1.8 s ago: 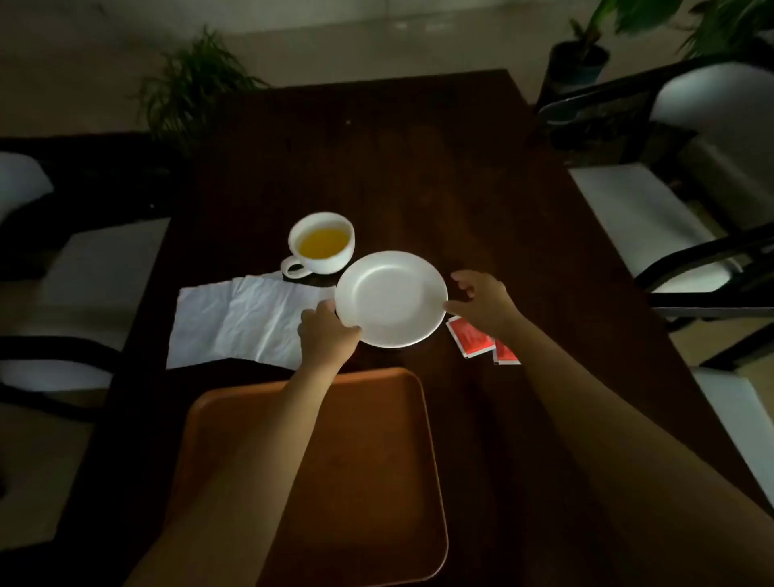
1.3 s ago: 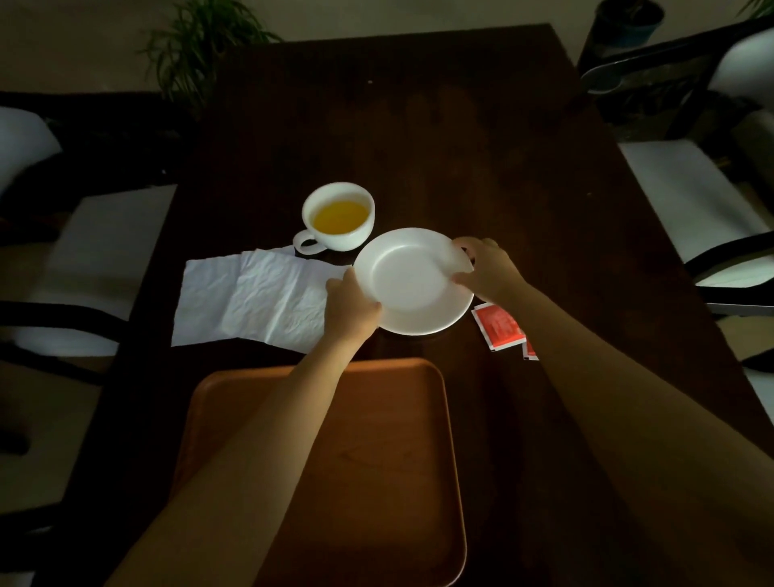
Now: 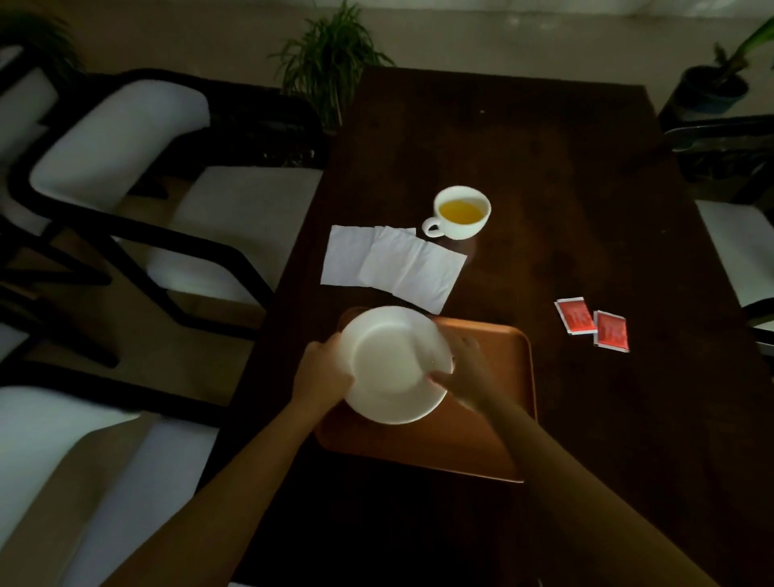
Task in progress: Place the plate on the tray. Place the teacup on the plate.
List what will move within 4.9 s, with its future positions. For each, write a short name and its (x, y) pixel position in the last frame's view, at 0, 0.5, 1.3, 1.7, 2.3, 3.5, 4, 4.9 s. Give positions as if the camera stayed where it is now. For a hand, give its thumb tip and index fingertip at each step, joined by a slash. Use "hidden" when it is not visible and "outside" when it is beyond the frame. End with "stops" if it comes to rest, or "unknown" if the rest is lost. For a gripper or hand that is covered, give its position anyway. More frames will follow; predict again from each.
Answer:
white plate: (393, 364) (394, 382) (389, 395) stops
white teacup with tea: (461, 212) (461, 212) (461, 212) (461, 212) (462, 211) (399, 358) (396, 375) (395, 377)
left hand: (354, 371)/(349, 345) (351, 388)/(346, 354) (372, 338)/(344, 295) (435, 243)/(409, 198) (454, 236)/(449, 198) (400, 396)/(384, 325) (389, 411)/(374, 340) (437, 278)/(424, 259)
right hand: (427, 374)/(439, 324) (425, 390)/(441, 342) (445, 329)/(462, 300) (462, 246)/(498, 213) (457, 237)/(480, 201) (390, 403)/(422, 336) (380, 417)/(420, 351) (461, 274)/(446, 246)

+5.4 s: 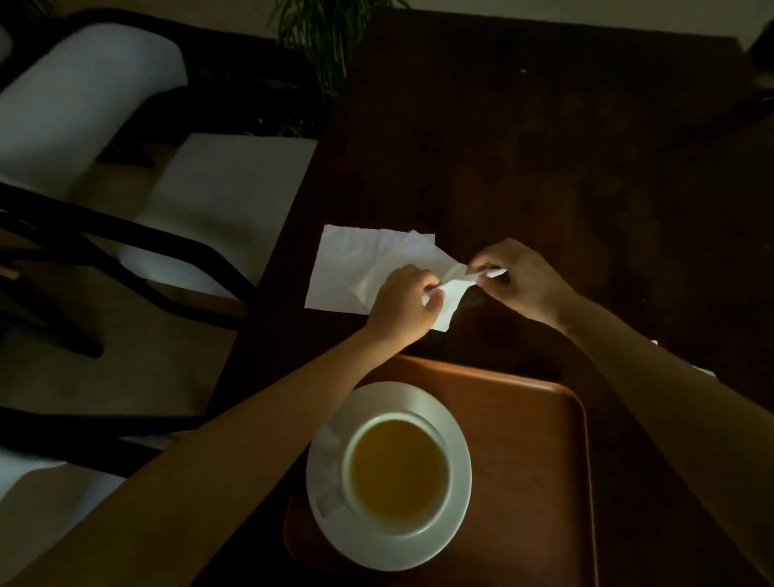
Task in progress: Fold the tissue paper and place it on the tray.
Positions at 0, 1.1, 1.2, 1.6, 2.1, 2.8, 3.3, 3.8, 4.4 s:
white tissue paper: (423, 280) (422, 265) (440, 256) (518, 306) (527, 454) stops
white tissue paper: (351, 267) (351, 267) (351, 267) (351, 267) (351, 267) (351, 267) (376, 265) (361, 262) (350, 265)
left hand: (437, 286)/(433, 286) (421, 279)/(411, 276) (408, 266)/(403, 274) (496, 322)/(473, 261) (532, 497)/(512, 432) (470, 367)/(449, 307) (388, 294)/(390, 261) (392, 300)/(379, 267) (317, 264)/(304, 245)
right hand: (480, 275)/(470, 270) (440, 245)/(432, 242) (444, 224)/(436, 214) (546, 251)/(540, 248) (535, 398)/(531, 395) (530, 313)/(519, 297) (436, 301)/(414, 275) (390, 260)/(387, 259) (360, 237)/(351, 225)

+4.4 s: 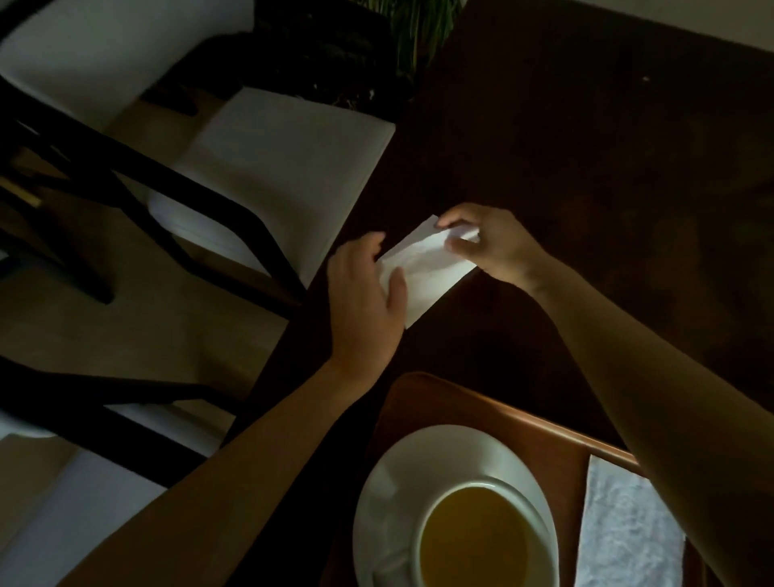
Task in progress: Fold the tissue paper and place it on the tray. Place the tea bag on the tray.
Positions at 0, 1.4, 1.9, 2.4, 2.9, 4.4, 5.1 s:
white tissue paper: (423, 269) (667, 352) (651, 579) outside stops
pair of red tea bag packets: outside outside outside outside outside (758, 462) outside
left hand: (400, 265)/(387, 238) (664, 353)/(660, 347) outside/(635, 550) outside outside outside outside
right hand: (447, 240)/(436, 223) (723, 314)/(714, 308) (660, 497)/(650, 484) (698, 493)/(687, 460) outside (764, 513)/outside outside

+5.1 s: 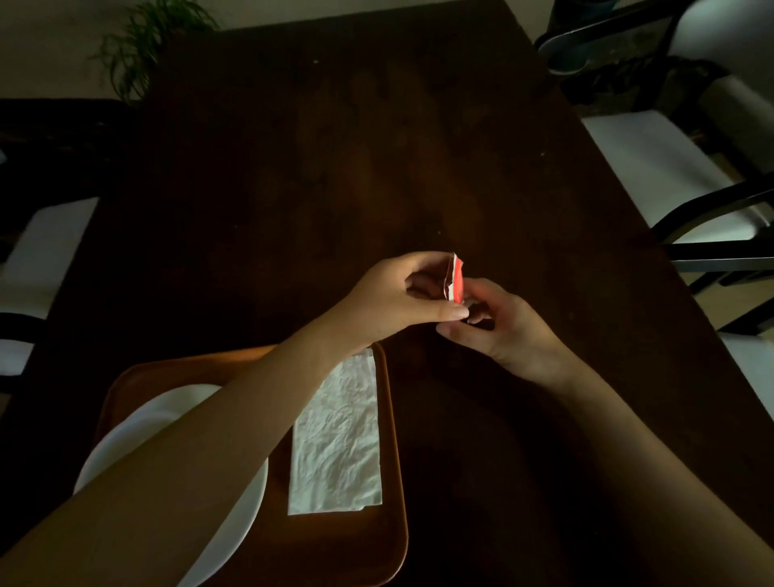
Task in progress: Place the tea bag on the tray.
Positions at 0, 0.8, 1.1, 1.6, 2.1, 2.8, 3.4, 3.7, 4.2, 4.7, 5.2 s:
white tissue paper: (336, 433) (336, 433) (336, 433) (336, 433) (336, 433) (336, 433) (326, 421) (323, 422) stops
pair of red tea bag packets: (455, 282) (435, 325) (407, 359) (369, 476) (355, 536) (348, 530) (348, 530) (348, 530) (349, 520) stops
left hand: (464, 310)/(466, 257) (442, 353)/(441, 275) (401, 402)/(390, 316) (299, 487)/(315, 464) (291, 541)/(306, 521) (271, 536)/(275, 504) (307, 473)/(337, 426) (310, 468)/(329, 419) (297, 583)/(307, 522) outside/(139, 557) (40, 546)/(82, 512)
right hand: (436, 326)/(436, 287) (442, 304)/(440, 319) (429, 349)/(420, 362) (388, 477)/(379, 486) (377, 530)/(375, 509) (392, 501)/(402, 464) (343, 449)/(340, 398) (348, 444)/(343, 393) (379, 528)/(377, 483) (316, 504)/(315, 446) (218, 497)/(211, 437)

